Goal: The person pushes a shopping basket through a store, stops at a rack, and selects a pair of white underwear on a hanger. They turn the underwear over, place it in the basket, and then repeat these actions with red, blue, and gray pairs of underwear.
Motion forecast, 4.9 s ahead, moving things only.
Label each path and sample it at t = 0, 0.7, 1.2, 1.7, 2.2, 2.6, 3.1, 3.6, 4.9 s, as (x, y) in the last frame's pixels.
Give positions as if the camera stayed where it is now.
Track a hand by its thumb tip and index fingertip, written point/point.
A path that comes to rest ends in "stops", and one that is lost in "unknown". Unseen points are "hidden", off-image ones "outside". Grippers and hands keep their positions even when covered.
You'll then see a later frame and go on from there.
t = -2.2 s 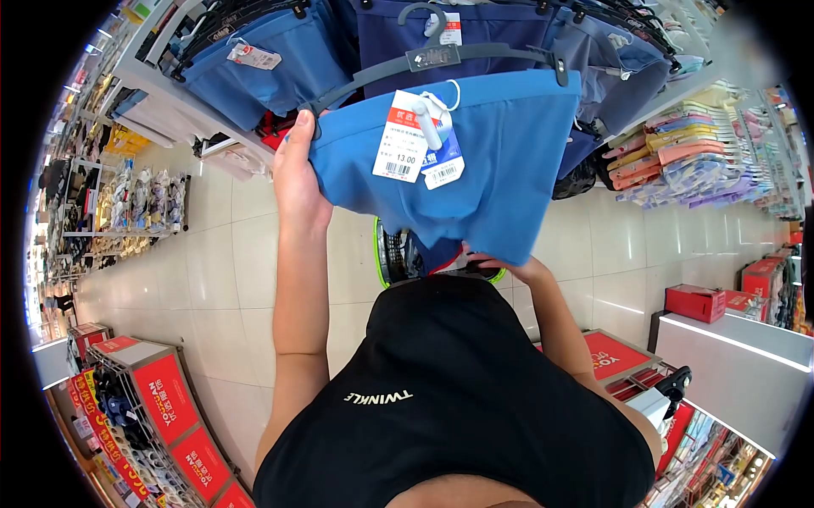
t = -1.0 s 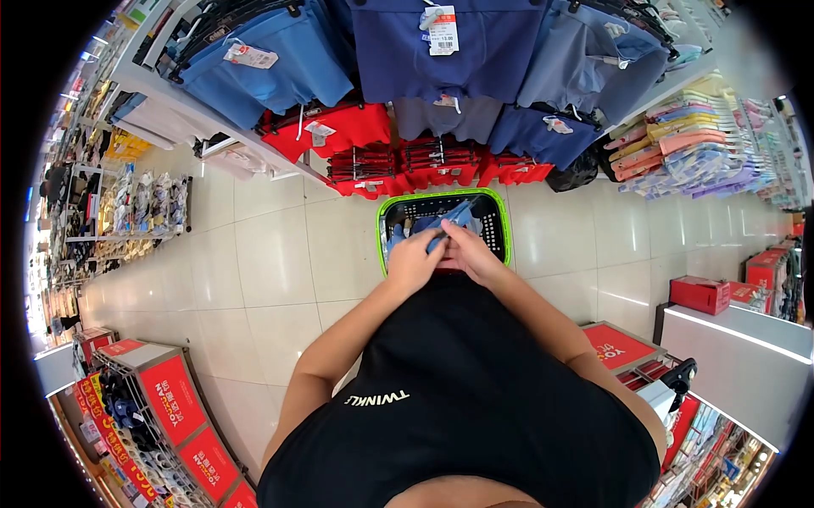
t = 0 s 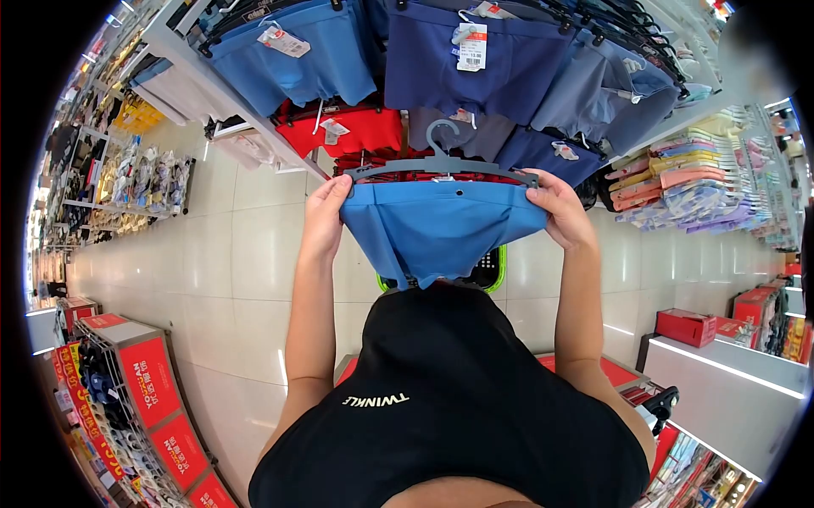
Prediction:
blue underwear on hanger: (441, 222) (438, 209) (455, 234) (456, 234) (457, 279) (450, 248) stops
gray underwear on hanger: (605, 91) (605, 91) (605, 91) (605, 91) (605, 91) (605, 91) (605, 91) (605, 91) (622, 94)
left hand: (345, 177)/(358, 179) (352, 193)/(358, 188) (445, 233)/(450, 233) (458, 272)/(467, 257) (434, 276)/(446, 265) (412, 263)/(420, 246) (360, 296)/(354, 297) (382, 297)/(377, 299) (415, 313)/(407, 316)
right hand: (528, 192)/(518, 176) (507, 211)/(508, 197) (443, 272)/(444, 244) (501, 239)/(487, 243) (475, 262)/(471, 263) (465, 263)/(462, 261) (490, 295)/(489, 294) (513, 265)/(512, 264) (680, 97)/(677, 94)

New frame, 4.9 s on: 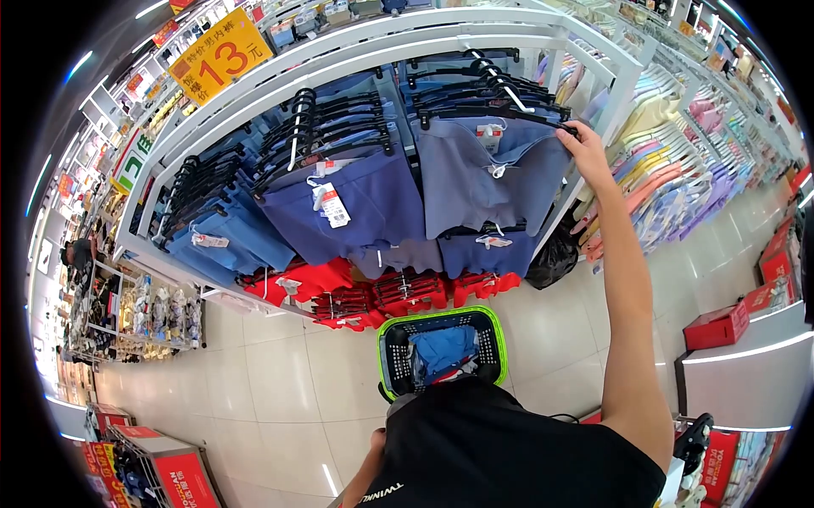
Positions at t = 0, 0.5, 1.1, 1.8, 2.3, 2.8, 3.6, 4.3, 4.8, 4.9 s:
gray underwear on hanger: (492, 171) (515, 193) (426, 326) (355, 321) (370, 334) (374, 340) (351, 351) (326, 351) stops
left hand: (392, 429)/(388, 431) (390, 423)/(385, 425) (347, 333)/(340, 307) (264, 335)/(271, 324) (280, 327)/(281, 309) (282, 329)/(289, 317) (284, 348)/(286, 333) (289, 353)/(288, 335) (292, 355)/(288, 337) (287, 354)/(282, 337)
right hand: (559, 131)/(558, 128) (591, 154)/(587, 154) (503, 268)/(501, 262) (417, 318)/(414, 297) (434, 340)/(438, 316) (439, 346)/(445, 320) (348, 354)/(342, 316) (271, 356)/(268, 342) (272, 347)/(267, 337) (279, 342)/(273, 326)

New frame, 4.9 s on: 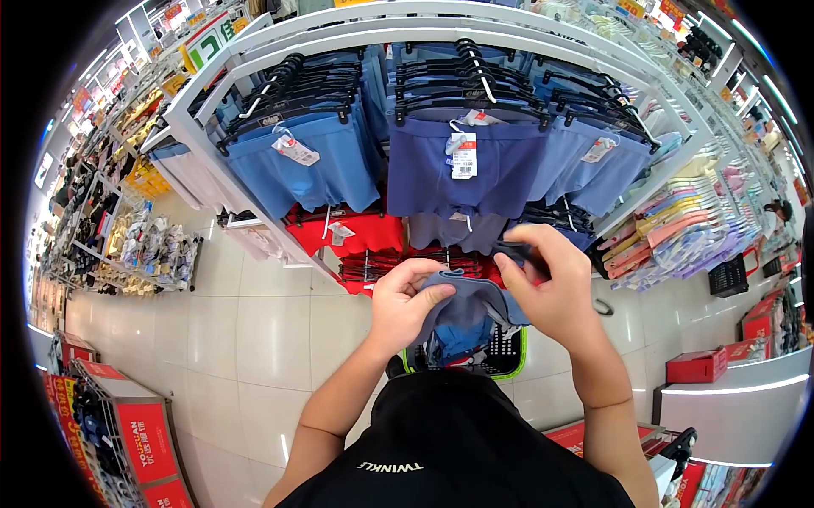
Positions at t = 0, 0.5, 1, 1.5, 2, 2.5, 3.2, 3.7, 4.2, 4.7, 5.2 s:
gray underwear on hanger: (468, 301) (445, 293) (459, 311) (457, 307) (469, 318) (469, 328) (475, 334) (465, 333) (469, 331) (466, 326) (467, 319)
left hand: (450, 289)/(445, 269) (455, 285)/(447, 255) (472, 291)/(472, 260) (458, 280)/(461, 264) (456, 283)/(458, 271) (465, 299)/(465, 283) (471, 311)/(471, 283) (467, 309)/(464, 285) (466, 300)/(458, 282) (459, 296)/(448, 284) (461, 299)/(450, 283)
right hand: (503, 264)/(515, 242) (478, 293)/(484, 278) (483, 284)/(487, 270) (482, 291)/(490, 267) (503, 270)/(510, 267) (503, 283)/(506, 286) (497, 288)/(502, 292) (483, 290)/(488, 287) (484, 286)/(490, 285) (489, 283)/(496, 283) (482, 288)/(490, 284)

